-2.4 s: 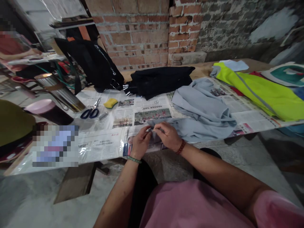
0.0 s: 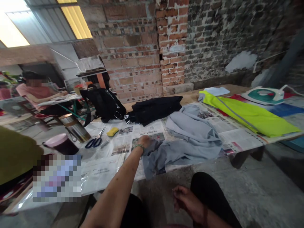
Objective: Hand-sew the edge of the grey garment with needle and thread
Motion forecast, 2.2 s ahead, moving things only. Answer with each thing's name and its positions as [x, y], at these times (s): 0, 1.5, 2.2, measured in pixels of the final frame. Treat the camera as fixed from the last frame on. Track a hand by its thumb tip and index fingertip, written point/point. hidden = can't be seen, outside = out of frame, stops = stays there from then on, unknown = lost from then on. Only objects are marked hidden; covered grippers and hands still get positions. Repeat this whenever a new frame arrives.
grey garment: [188, 139] [186, 139] [169, 135]
left hand: [146, 125]/[145, 123] [144, 167]/[145, 165] [123, 119]/[123, 119]

